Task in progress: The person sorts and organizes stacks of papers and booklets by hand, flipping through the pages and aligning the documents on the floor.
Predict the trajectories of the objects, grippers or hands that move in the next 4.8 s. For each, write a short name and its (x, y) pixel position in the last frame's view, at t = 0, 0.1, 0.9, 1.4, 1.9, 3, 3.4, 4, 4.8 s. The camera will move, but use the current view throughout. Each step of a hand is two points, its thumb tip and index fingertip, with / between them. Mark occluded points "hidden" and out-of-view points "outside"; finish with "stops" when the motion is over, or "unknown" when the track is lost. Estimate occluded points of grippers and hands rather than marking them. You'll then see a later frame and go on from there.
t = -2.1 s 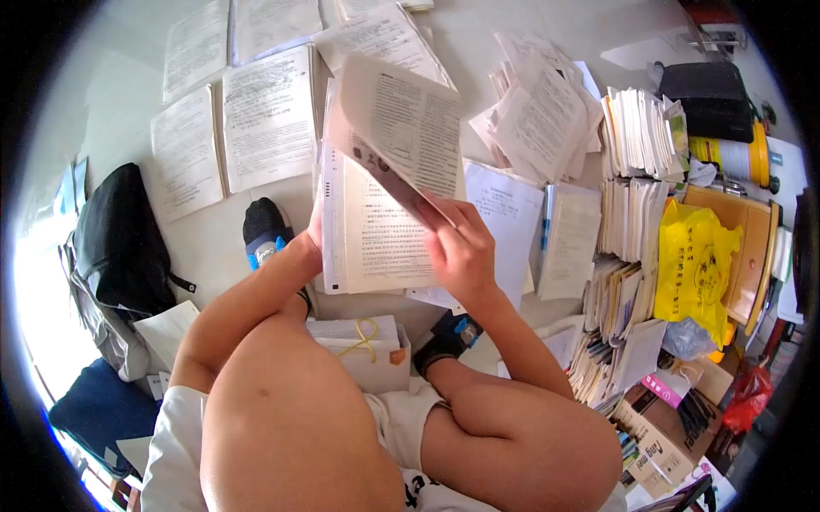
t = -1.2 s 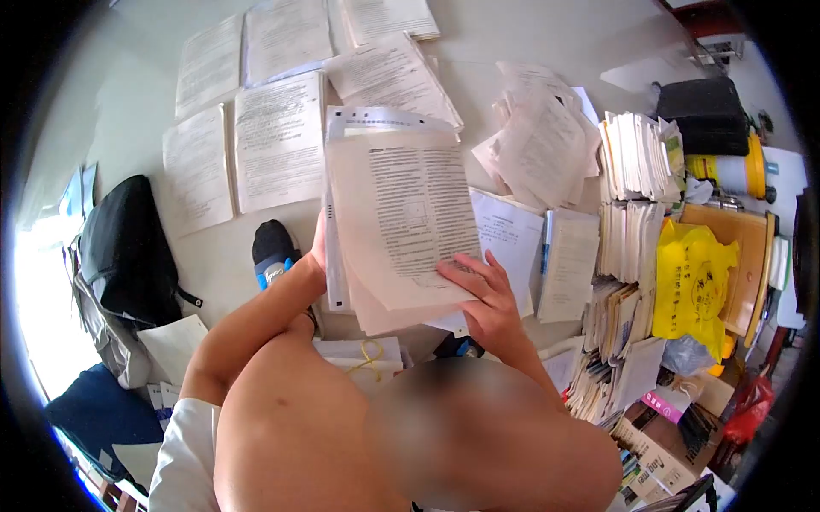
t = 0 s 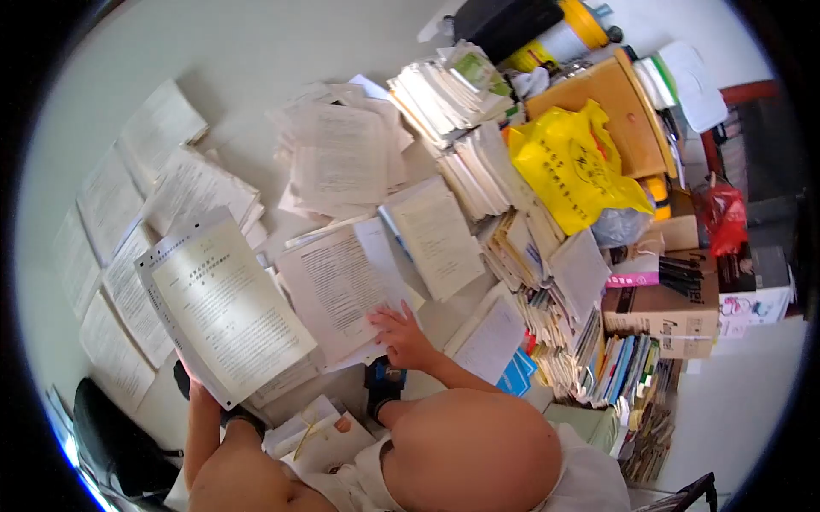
stack of exam papers with cream cover sheet: hidden hidden (349, 296) (350, 290) (350, 295) (330, 269) (337, 249) (348, 255) (339, 300)
right hand: (393, 338)/(381, 337) (392, 334)/(379, 327) (376, 283)/(389, 270) (376, 294)/(380, 276) (383, 313)/(386, 289) (367, 290)/(374, 263) (366, 280)/(373, 257) (374, 270)/(382, 252) (381, 272)/(373, 271)

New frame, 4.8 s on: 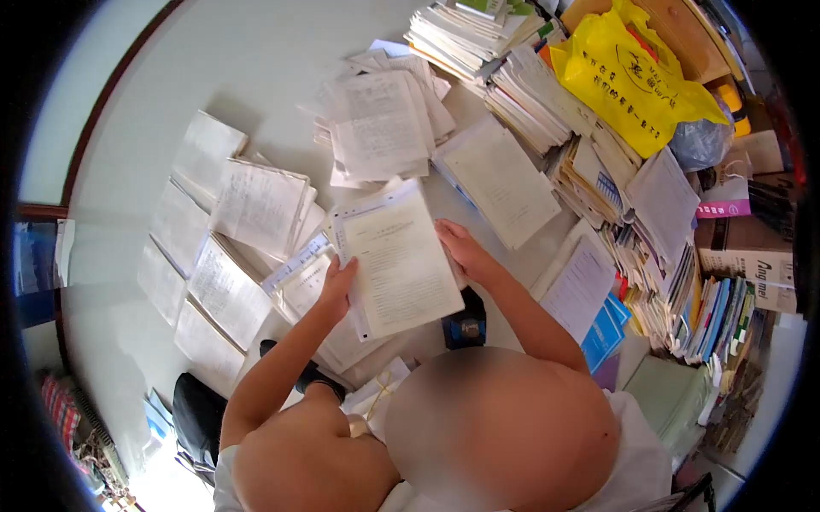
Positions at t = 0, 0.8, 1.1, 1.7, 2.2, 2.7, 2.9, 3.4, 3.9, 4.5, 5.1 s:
stack of exam papers with cream cover sheet: (397, 262) (390, 260) (396, 265) (400, 262) (415, 252) (397, 237) (387, 216) (404, 284) (403, 282) (404, 282) (387, 270)
left hand: (356, 258)/(354, 249) (376, 286)/(362, 270) (373, 282)/(362, 268) (374, 281)/(363, 264) (382, 270)/(368, 254) (379, 269)/(370, 254) (378, 266)/(374, 256) (389, 299)/(385, 288) (389, 298)/(384, 286) (390, 299)/(383, 286) (369, 298)/(366, 289)
right hand: (435, 228)/(429, 228) (437, 265)/(439, 252) (444, 270)/(444, 261) (434, 242)/(438, 235) (430, 251)/(429, 237) (425, 253)/(431, 244) (434, 248)/(436, 237) (503, 267)/(523, 251) (540, 276)/(575, 279) (576, 285)/(602, 294) (574, 283)/(604, 296)

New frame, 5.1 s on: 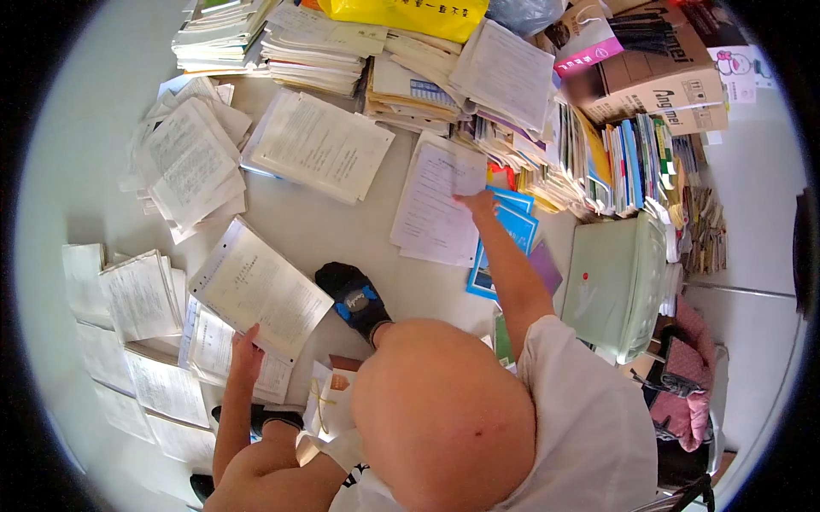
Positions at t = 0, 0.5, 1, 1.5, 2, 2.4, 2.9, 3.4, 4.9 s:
stack of exam papers with cream cover sheet: (260, 289) (254, 287) (254, 287) (254, 287) (254, 287) (254, 287) (220, 311) (216, 313) (258, 266)
sheaf of white worksheets: (439, 201) (437, 201) (444, 223) (438, 216) (413, 200) (333, 223) (261, 275) (259, 284) (317, 233)
left hand: (254, 326)/(252, 317) (242, 372)/(240, 359) (346, 266)/(339, 246) (394, 234)/(384, 217) (323, 246)/(317, 230) (238, 311)/(216, 323) (258, 324)/(226, 328) (243, 323)/(227, 326) (229, 289)/(229, 278)
right hand: (451, 199)/(492, 195) (451, 202)/(475, 198) (463, 228)/(474, 214) (446, 232)/(449, 217) (434, 214)/(438, 203) (364, 218)/(367, 205) (272, 261)/(274, 251) (272, 268)/(274, 254) (304, 236)/(296, 231)

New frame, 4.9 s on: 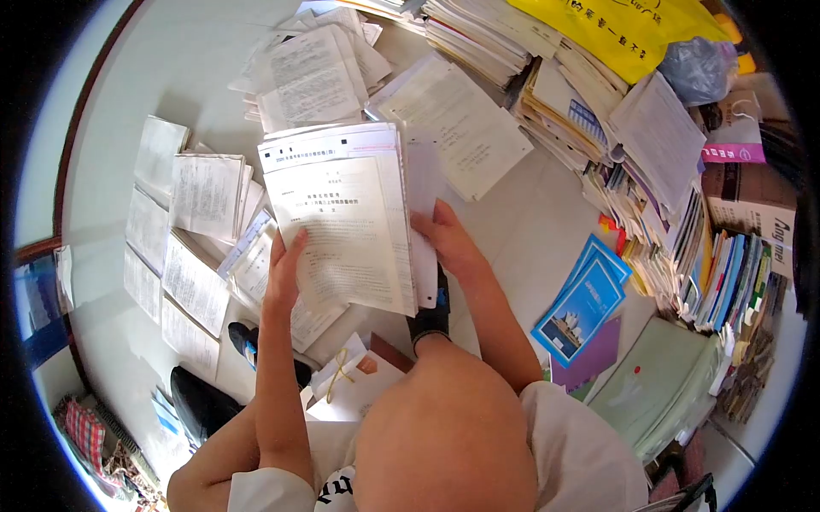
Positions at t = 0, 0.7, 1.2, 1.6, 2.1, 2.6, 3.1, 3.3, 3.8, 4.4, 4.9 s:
stack of exam papers with cream cover sheet: (343, 220) (337, 216) (328, 200) (325, 198) (351, 209) (375, 220) stops
sheaf of white densely printed test papers: (657, 136) (657, 136) (657, 136) (657, 136) (657, 136) (657, 136) (657, 136) (657, 136) (666, 129) (664, 161) (470, 215)
left hand: (302, 231)/(307, 218) (323, 231)/(298, 211) (313, 217)/(300, 202) (320, 220)/(303, 210) (331, 237)/(326, 228) (324, 255)/(314, 246) (376, 257)/(377, 249) (379, 254)/(380, 248) (376, 252)/(378, 246) (390, 238)/(391, 232) (446, 230)/(444, 213)
right hand: (406, 213)/(399, 203) (381, 215)/(381, 197) (365, 205)/(372, 189) (365, 192)/(370, 179) (379, 211)/(383, 187) (434, 205)/(440, 192) (658, 175)/(638, 168) (655, 166)/(635, 162) (667, 160)/(654, 150) (653, 213)/(652, 204) (491, 297)/(499, 280)

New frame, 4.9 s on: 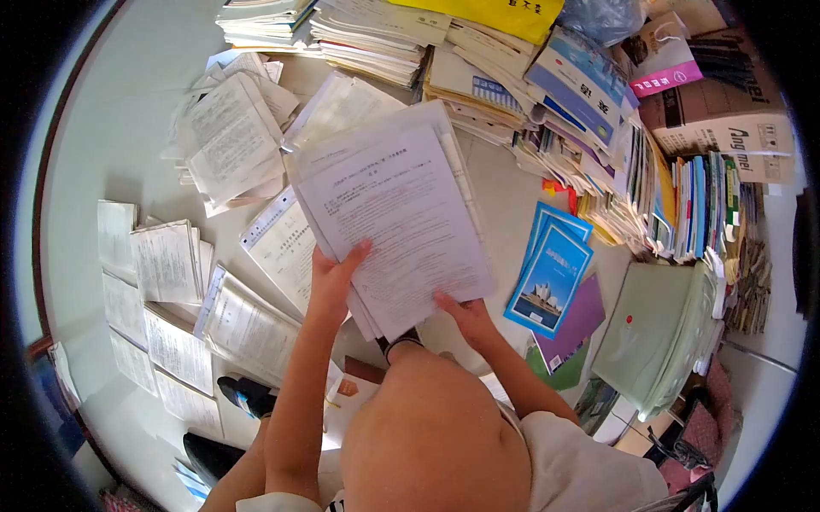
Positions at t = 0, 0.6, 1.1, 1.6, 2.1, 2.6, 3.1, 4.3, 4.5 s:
stack of exam papers with cream cover sheet: (284, 250) (284, 250) (284, 250) (284, 250) (284, 250) (284, 250) (290, 257) (217, 257) (247, 254)
sheaf of white densely printed test papers: (395, 220) (484, 248) (490, 253) (488, 259) (453, 238) (352, 235) (396, 226) (397, 242) (360, 257)
left hand: (366, 243)/(364, 227) (444, 266)/(434, 244) (444, 255)/(435, 241) (446, 265)/(442, 246) (386, 240)/(382, 225) (288, 293)/(273, 298) (315, 310)/(301, 318) (237, 316)/(240, 298) (259, 309)/(258, 289)
right hand: (439, 293)/(445, 274) (488, 261)/(498, 242) (488, 258)/(495, 242) (494, 256)/(492, 242) (482, 240)/(487, 230) (381, 223)/(377, 209) (424, 219)/(421, 208) (420, 227)/(415, 217) (374, 246)/(369, 237)

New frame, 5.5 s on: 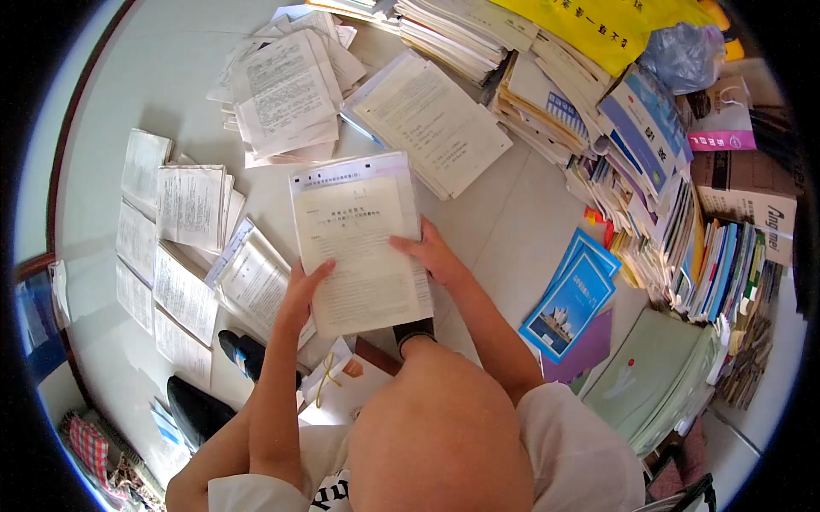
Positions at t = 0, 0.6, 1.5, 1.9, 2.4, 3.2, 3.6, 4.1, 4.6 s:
stack of exam papers with cream cover sheet: (360, 246) (314, 218) (315, 211) (315, 213) (325, 213) (357, 254) stops
left hand: (330, 259)/(325, 255) (307, 239)/(289, 224) (316, 235)/(301, 225) (319, 239)/(303, 228) (312, 248)/(306, 237) (333, 275)/(329, 268) (362, 272)/(350, 241) stops
right hand: (389, 240)/(391, 217) (356, 218)/(356, 192) (362, 213)/(367, 194) (361, 214)/(364, 194) (368, 221)/(374, 195) (390, 246)/(402, 226) (393, 235)/(403, 220) stops

